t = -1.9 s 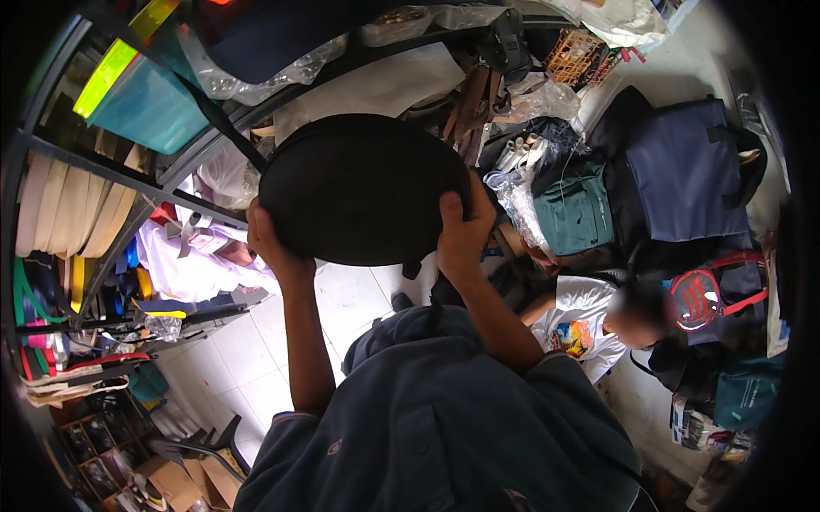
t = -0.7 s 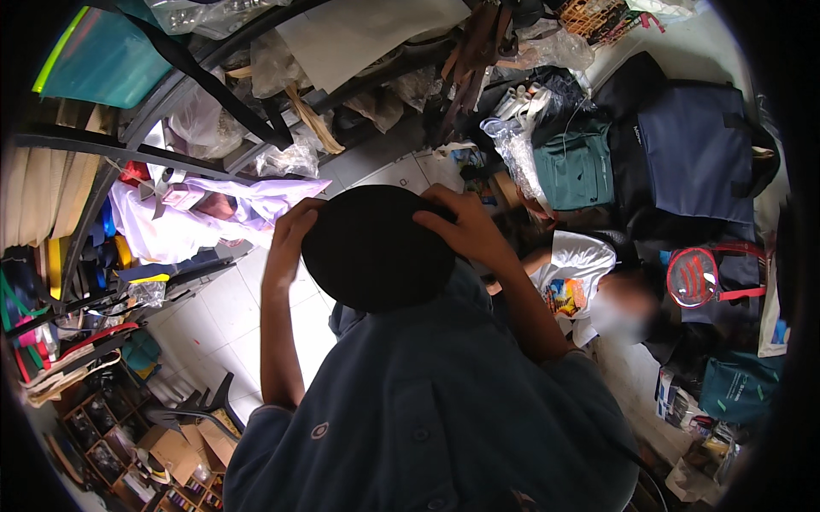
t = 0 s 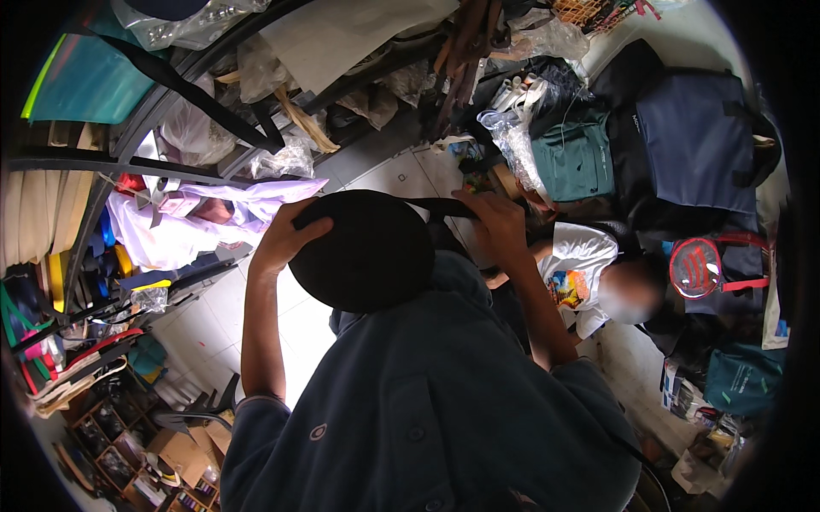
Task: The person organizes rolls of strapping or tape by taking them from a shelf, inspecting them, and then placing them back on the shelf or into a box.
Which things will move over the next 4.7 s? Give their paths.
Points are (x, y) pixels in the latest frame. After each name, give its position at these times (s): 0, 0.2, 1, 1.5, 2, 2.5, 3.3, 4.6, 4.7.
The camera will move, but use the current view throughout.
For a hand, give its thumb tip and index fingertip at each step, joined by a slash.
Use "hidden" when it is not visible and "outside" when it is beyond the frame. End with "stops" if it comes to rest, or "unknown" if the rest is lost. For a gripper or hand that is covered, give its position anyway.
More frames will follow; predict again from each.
large black webbing roll: (363, 251) (360, 249) (370, 236) (386, 256) (387, 253) (373, 253) (470, 95) hidden hidden
left hand: (330, 225)/(329, 208) (328, 222)/(326, 202) (329, 225)/(316, 199) (367, 247)/(358, 211) (349, 204)/(343, 223) (332, 229)/(329, 208) (361, 113)/(358, 79) unknown
right hand: (458, 220)/(457, 199) (452, 239)/(454, 220) (400, 221)/(399, 179) (423, 209)/(413, 199) (438, 214)/(434, 210) (425, 249)/(432, 230) (545, 127)/(574, 108) unknown

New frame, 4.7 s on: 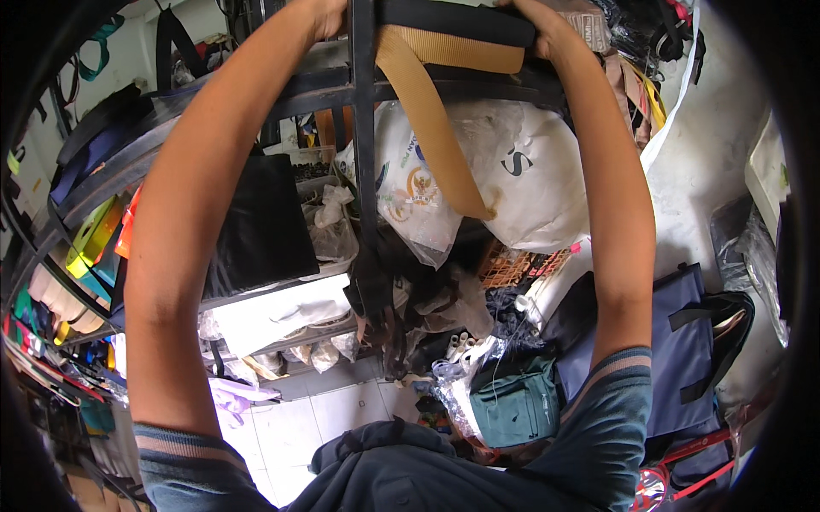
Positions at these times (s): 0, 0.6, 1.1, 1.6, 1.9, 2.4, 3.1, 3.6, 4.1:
large black webbing roll: (446, 19) (448, 27) (387, 23) (387, 23) (387, 23) hidden hidden hidden hidden
black webbing roll with loose tail: (101, 115) (101, 115) (117, 118) (78, 120) (17, 196) hidden (128, 398) (154, 426) (141, 414)
left hand: outside/(391, 8) outside (113, 137)/(108, 94) (64, 137)/(62, 109) unknown
right hand: (499, 7)/(488, 13) (539, 7)/(530, 25) (156, 97)/(157, 57) (103, 110)/(98, 72) unknown

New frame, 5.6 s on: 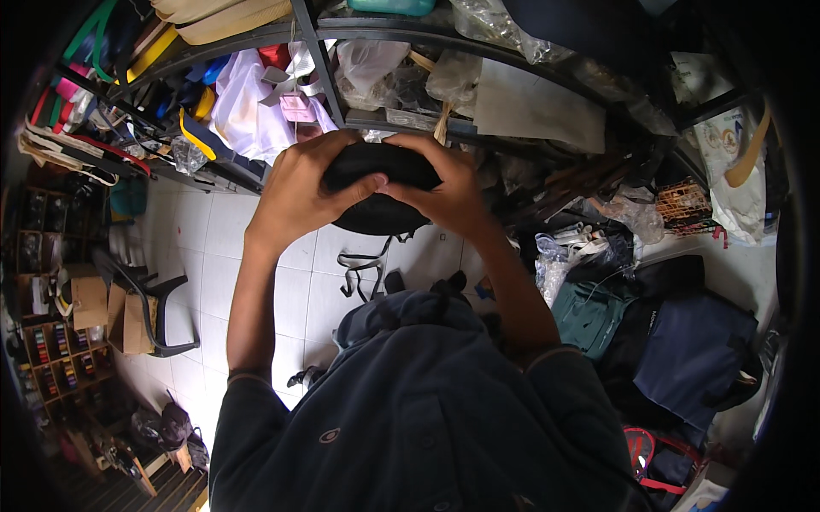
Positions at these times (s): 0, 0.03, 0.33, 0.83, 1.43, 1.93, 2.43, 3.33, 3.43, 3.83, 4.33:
black webbing roll with loose tail: (379, 188) (379, 188) (334, 181) (327, 178) (351, 171) (332, 131) (329, 152) (156, 164) (138, 165) (263, 179) (306, 112)
left hand: (377, 173)/(358, 148) (379, 176)/(360, 151) (325, 157)/(311, 146) (284, 167)/(274, 151) (357, 177)/(339, 136) (239, 139)/(245, 110) (326, 152)/(295, 116) (71, 193)/(86, 147) (62, 191)/(75, 149) (231, 175)/(208, 137) (221, 149)/(220, 119)
right hand: (378, 192)/(389, 141) (379, 194)/(388, 142) (409, 172)/(417, 154) (380, 195)/(388, 151) (362, 191)/(373, 143) (362, 174)/(389, 126) (401, 169)/(414, 137) (420, 208)/(424, 206) (445, 215)/(446, 213) (382, 189)/(383, 124) (329, 148)/(357, 100)

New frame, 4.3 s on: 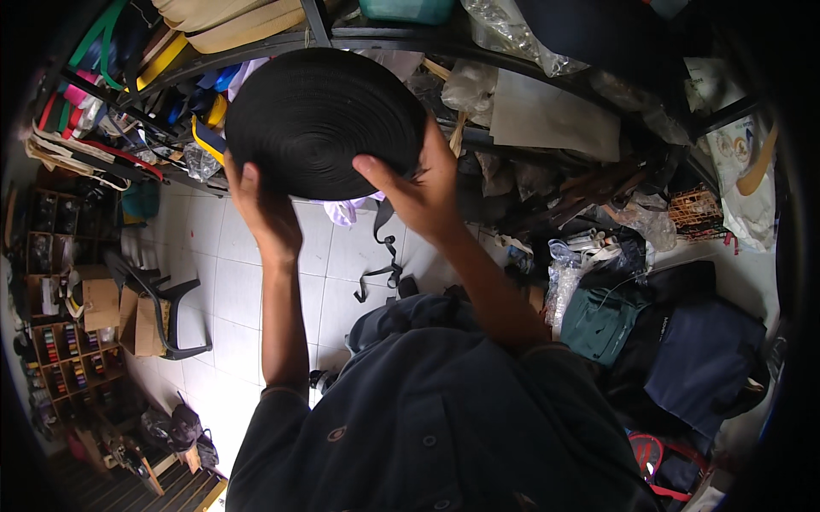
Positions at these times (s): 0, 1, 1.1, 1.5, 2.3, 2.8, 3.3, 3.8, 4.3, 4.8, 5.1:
black webbing roll with loose tail: (325, 125) (386, 168) (377, 173) (366, 129) (378, 165) (376, 212) (389, 238) (375, 229) (362, 236) (414, 236) (417, 254)
left hand: (240, 162)/(236, 129) (341, 180)/(292, 111) (371, 190)/(357, 122) (295, 146)/(289, 98) (345, 170)/(334, 133) (375, 227)/(372, 182) (325, 258)/(335, 223) (374, 241)/(359, 202) (367, 232)/(348, 199) (411, 245)/(401, 203) (416, 268)/(411, 221)
right hand: (350, 163)/(377, 113) (393, 195)/(416, 154) (386, 207)/(403, 163) (395, 207)/(414, 154) (396, 205)/(414, 148) (383, 230)/(388, 192) (411, 252)/(407, 206) (442, 217)/(460, 193) (494, 216)/(515, 207) (452, 257)/(454, 191) (452, 257)/(438, 220)

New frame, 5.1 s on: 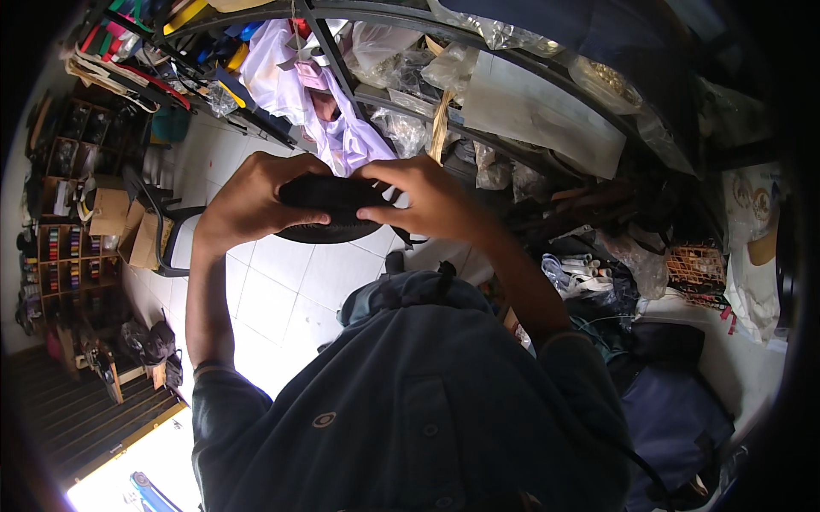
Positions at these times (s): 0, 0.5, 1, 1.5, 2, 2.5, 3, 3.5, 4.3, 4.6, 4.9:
black webbing roll with loose tail: (329, 209) (320, 218) (264, 191) (335, 173) (355, 183) (375, 147) (429, 165) (450, 174) (475, 189) (518, 212) (553, 218)
left hand: (324, 220)/(329, 177) (312, 229)/(306, 187) (241, 211)/(226, 159) (293, 188)/(277, 134) (318, 206)/(297, 149) (314, 153)/(308, 111) (408, 162)/(428, 129) (419, 175)/(468, 134) (458, 179)/(488, 147) (505, 222)/(545, 198) (536, 208)/(555, 183)
right hand: (365, 221)/(362, 183) (406, 201)/(418, 194) (454, 248)/(458, 231) (343, 209)/(377, 144) (366, 218)/(390, 169) (399, 205)/(423, 156) (430, 193)/(460, 152) (451, 207)/(486, 169) (475, 224)/(512, 199) (502, 235)/(532, 215) (548, 248)/(565, 230)

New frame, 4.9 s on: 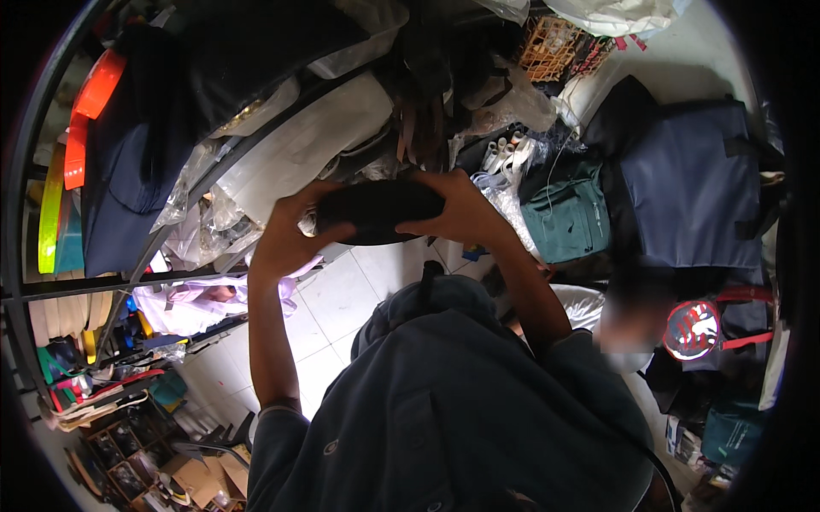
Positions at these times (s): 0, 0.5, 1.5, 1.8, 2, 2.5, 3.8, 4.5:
black webbing roll with loose tail: (378, 211) (389, 184) (440, 154) (422, 141) (345, 163) (395, 113) (435, 35) hidden
left hand: (353, 228)/(344, 193) (381, 199)/(363, 163) (406, 137)/(390, 130) (351, 143)/(352, 143) (259, 193)/(273, 163) (316, 193)/(299, 160) (310, 74)/(328, 52) (335, 256)/(318, 173)
right hand: (403, 231)/(405, 197) (419, 201)/(417, 160) (479, 155)/(489, 117) (496, 136)/(494, 107) (440, 154)/(440, 113) (445, 166)/(495, 119) (572, 92)/(570, 42) unknown

